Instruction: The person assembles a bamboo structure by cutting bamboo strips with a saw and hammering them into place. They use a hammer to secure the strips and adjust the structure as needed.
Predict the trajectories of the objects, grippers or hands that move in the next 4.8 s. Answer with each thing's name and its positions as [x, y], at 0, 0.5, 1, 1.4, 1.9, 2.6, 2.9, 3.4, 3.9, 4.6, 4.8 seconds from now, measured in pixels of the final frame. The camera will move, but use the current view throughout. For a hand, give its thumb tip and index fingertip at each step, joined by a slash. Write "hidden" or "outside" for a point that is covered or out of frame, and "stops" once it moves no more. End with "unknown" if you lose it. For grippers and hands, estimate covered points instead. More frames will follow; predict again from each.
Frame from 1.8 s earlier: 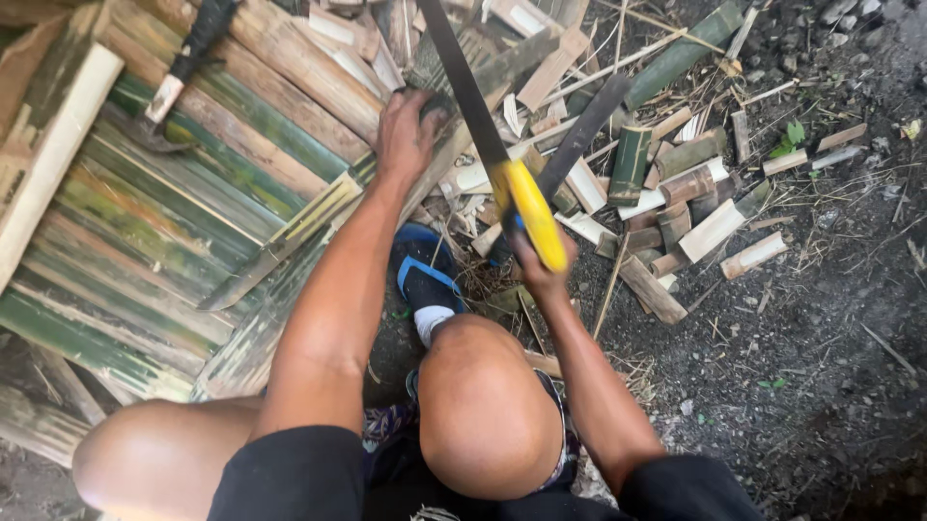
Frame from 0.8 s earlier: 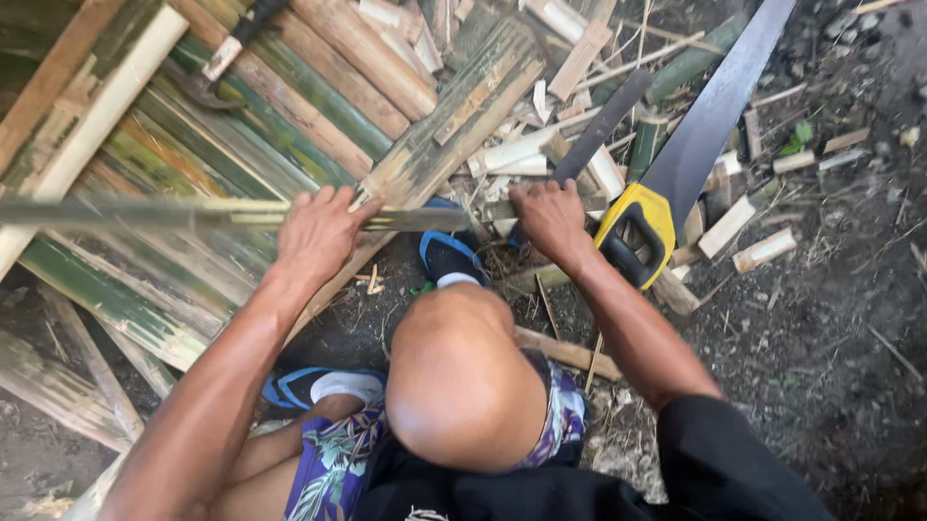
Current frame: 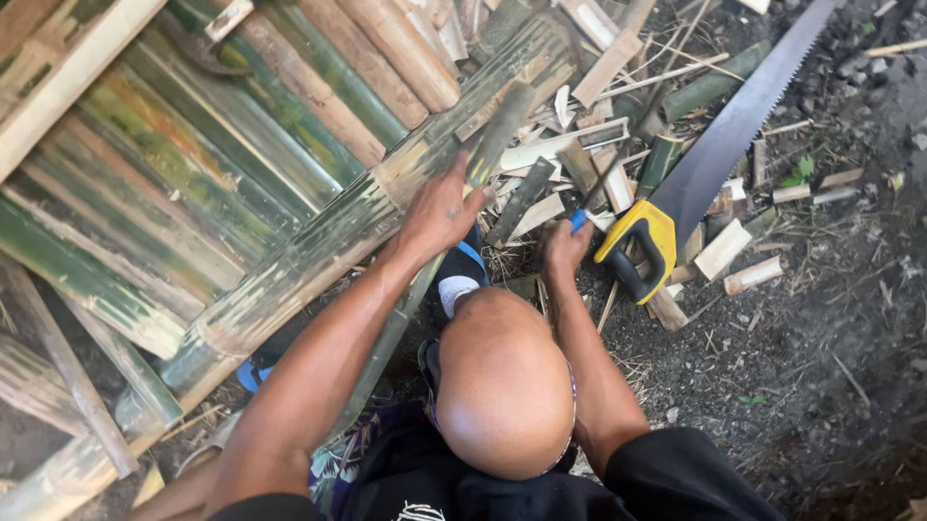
machete with blue handle: [620, 152] [575, 65] [532, 61] [564, 55] [531, 61] [538, 54] [523, 52] [529, 52] [507, 71] [586, 71] [570, 57]
green bamboo strip with tapered ends: [427, 268] [471, 314] [479, 307] [480, 300] [462, 301] [447, 297] [447, 299] [369, 229] [302, 206] [233, 142] [297, 199]
left hand: [482, 195]/[459, 157] [507, 178]/[506, 173] [508, 165]/[516, 177] [509, 166]/[511, 185] [504, 171]/[501, 175] [495, 180]/[489, 174] [494, 180]/[485, 168] [440, 180]/[431, 148] [422, 156]/[421, 131] [167, 156]/[144, 155] [238, 238]/[222, 241]
right hand: [560, 219]/[568, 220] [548, 165]/[562, 143] [526, 149]/[545, 120] [538, 151]/[557, 125] [533, 144]/[546, 125] [542, 141]/[557, 125] [532, 138]/[548, 133] [530, 142]/[545, 127] [543, 144]/[552, 143] [545, 141]/[576, 107] [442, 159]/[436, 114]

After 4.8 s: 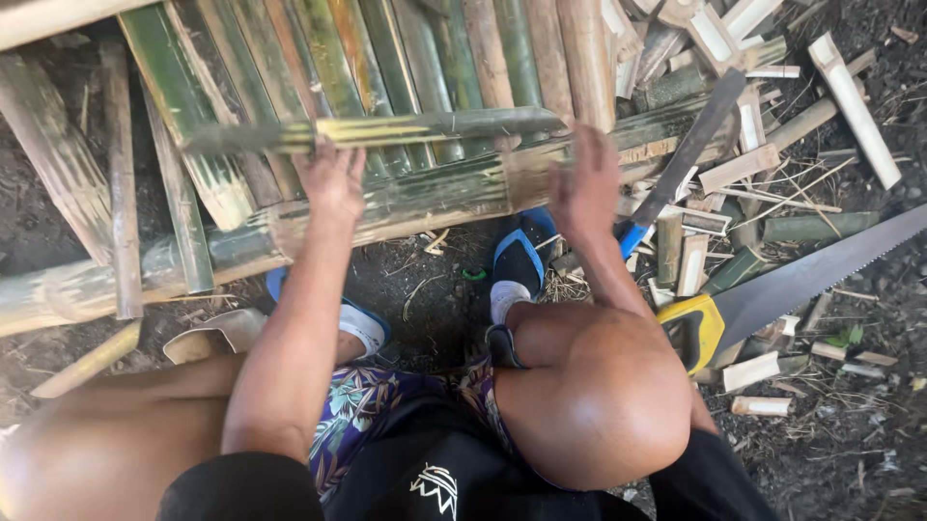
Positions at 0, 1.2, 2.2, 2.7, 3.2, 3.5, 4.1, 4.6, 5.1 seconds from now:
green bamboo strip with tapered ends: [374, 132] [414, 145] [414, 145] [414, 145] [414, 145] [414, 145] [414, 145] [414, 145] [404, 160]
claw hammer with orange and black handle: outside outside [324, 194] [274, 227] [425, 118] [556, 98] [614, 118] [625, 122] [597, 141]
small metal nails: hidden hidden hidden hidden hidden [137, 105] [574, 181] [487, 140] hidden
left hand: [325, 136]/[300, 130] [253, 224]/[262, 183] [170, 438]/[171, 432] [181, 420]/[178, 417] [84, 381]/[85, 377] [157, 128]/[152, 100] [585, 191]/[585, 179] [499, 141]/[501, 131] [529, 120]/[521, 112]
right hand: [556, 167]/[579, 127] [457, 92]/[449, 51] [336, 202]/[336, 182] [285, 231]/[281, 210] [439, 142]/[452, 127] [540, 141]/[555, 127] [581, 161]/[592, 155] [608, 158]/[615, 168] [593, 173]/[620, 167]

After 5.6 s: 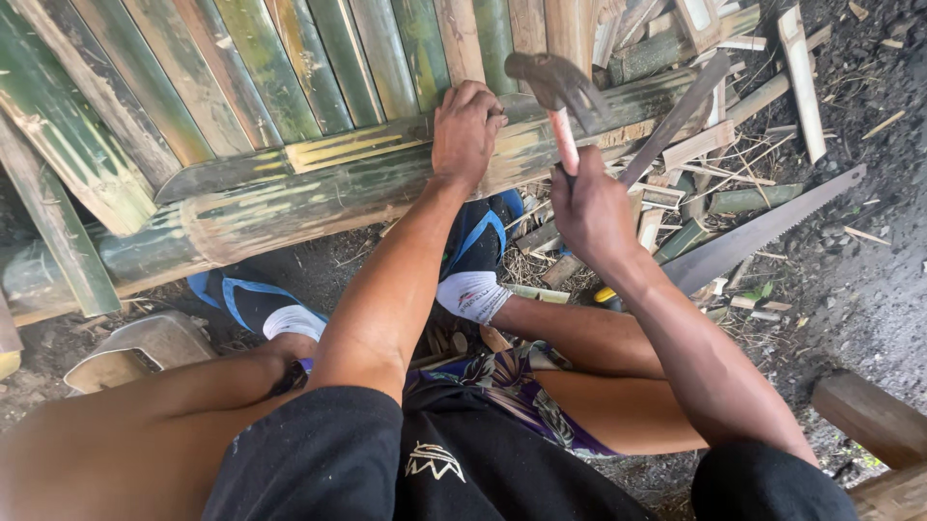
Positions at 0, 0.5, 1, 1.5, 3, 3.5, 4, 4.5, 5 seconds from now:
green bamboo strip with tapered ends: [348, 148] [348, 148] [348, 150] [348, 146] [340, 152] [317, 163] [317, 163] [308, 167] [306, 163]
claw hammer with orange and black handle: [566, 149] [544, 149] [568, 136] [554, 145] [533, 163] [482, 162] [258, 202] [210, 223] [184, 216]
left hand: [503, 123]/[496, 115] [505, 121]/[489, 96] [505, 121]/[485, 95] [494, 120]/[489, 89] [378, 161]/[377, 127] [421, 208]/[417, 170] [125, 225]/[107, 218] [188, 203]/[176, 198] [185, 201]/[178, 199]
right hand: [557, 179]/[580, 173] [540, 174]/[559, 168] [553, 169]/[571, 168] [547, 172]/[567, 171] [526, 185]/[544, 180] [461, 185]/[463, 191] [291, 231]/[244, 172] [254, 248]/[190, 198] [231, 247]/[156, 206]

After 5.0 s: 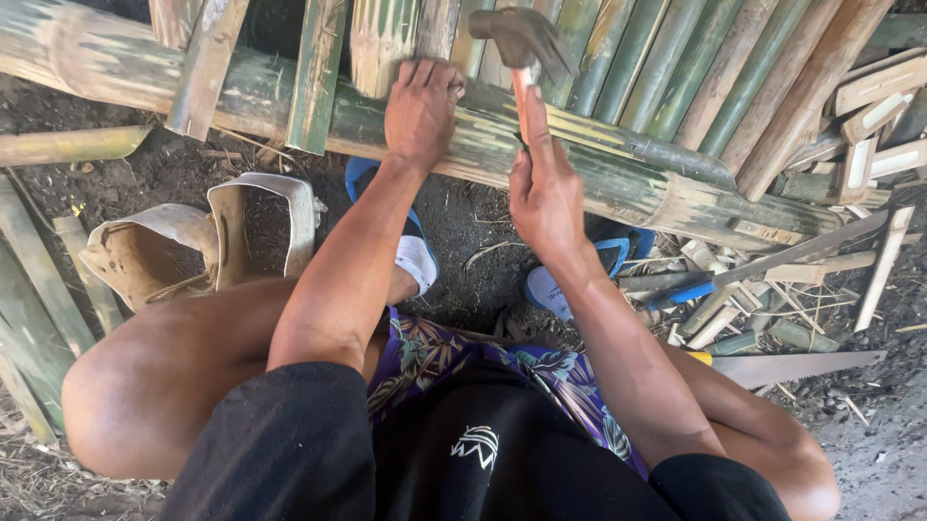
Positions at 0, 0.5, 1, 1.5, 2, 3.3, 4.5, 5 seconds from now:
claw hammer with orange and black handle: [527, 113] [514, 108] [529, 97] [517, 107] [521, 102] [502, 132] [434, 164] [457, 171]
left hand: [461, 91]/[456, 85] [464, 101]/[454, 93] [466, 93]/[450, 79] [466, 99]/[446, 74] [432, 95]/[448, 68] [429, 86]/[441, 63] [155, 237]/[146, 236] [200, 269]/[199, 272]
right hand: [521, 158]/[533, 93] [521, 147]/[521, 71] [528, 143]/[534, 73] [521, 136]/[516, 54] [520, 147]/[528, 76] [517, 161]/[521, 91] [439, 194]/[437, 136] [457, 208]/[467, 154]

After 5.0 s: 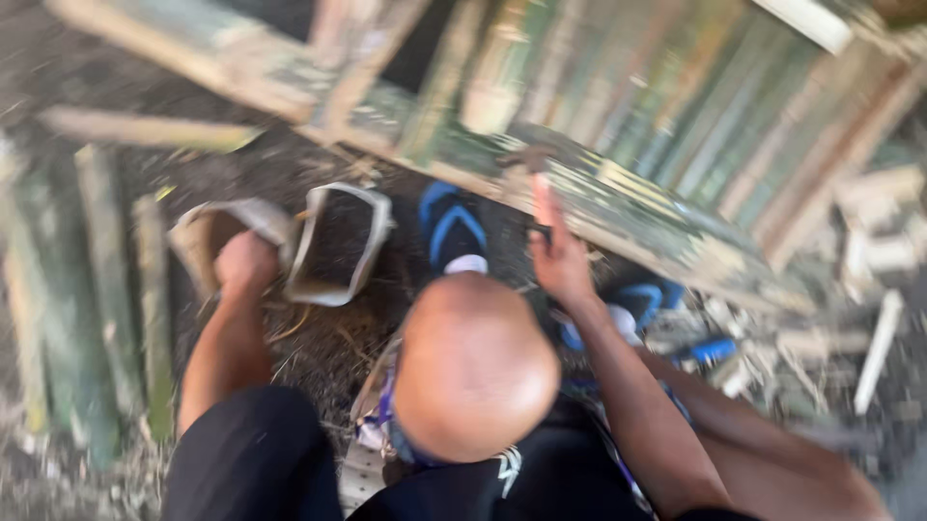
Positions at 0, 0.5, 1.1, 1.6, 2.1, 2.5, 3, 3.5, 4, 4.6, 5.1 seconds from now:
claw hammer with orange and black handle: [543, 203] [618, 247] [692, 288] [690, 245] [708, 233] [720, 241] [688, 227] [689, 225] [778, 239] [666, 239] [691, 266]
left hand: [268, 249]/[264, 252] [267, 143]/[254, 131] [713, 207]/[714, 198] [709, 204]/[711, 197] [709, 204]/[711, 198] [708, 206]/[712, 184] [703, 208]/[709, 183] [684, 193]/[700, 184] [681, 195]/[695, 185] [677, 191]/[690, 185] [682, 197]/[694, 190]
right hand: [535, 234]/[555, 190] [653, 282]/[686, 246] [742, 309]/[773, 283] [752, 283]/[786, 237] [774, 274]/[826, 234] [786, 283]/[849, 252] [758, 275]/[790, 222] [759, 271]/[787, 224] [853, 279]/outside [732, 280]/[758, 233] [755, 285]/[815, 266]

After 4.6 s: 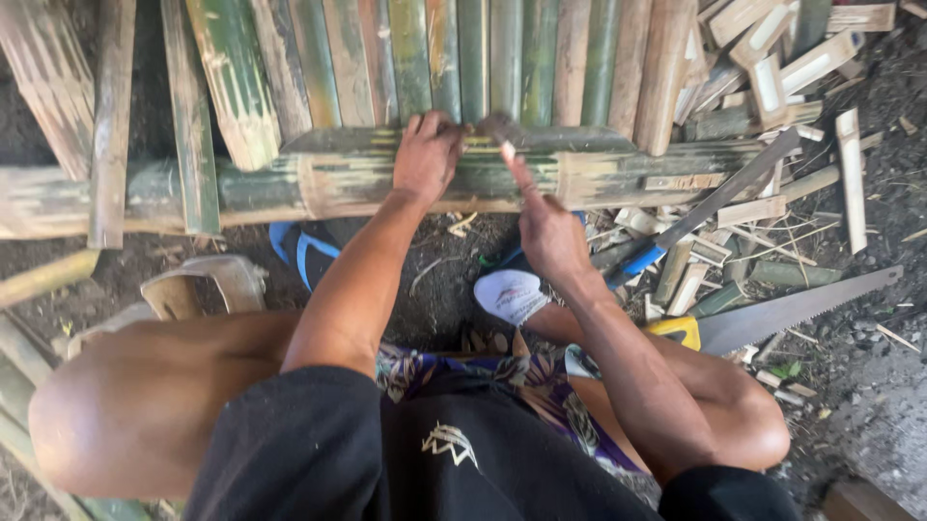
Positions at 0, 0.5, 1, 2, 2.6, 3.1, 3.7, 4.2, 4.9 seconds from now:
claw hammer with orange and black handle: [519, 174] [542, 194] [543, 195] [479, 190] [421, 172] stops
left hand: [455, 141]/[464, 128] [463, 144]/[472, 129] [481, 147]/[482, 120] outside outside outside outside outside outside
right hand: [531, 211]/[519, 153] [534, 214]/[542, 179] [548, 226]/[563, 183] [493, 207]/[492, 174] [453, 64]/[448, 43] [511, 5]/outside [479, 4]/outside [395, 141]/[389, 113] outside

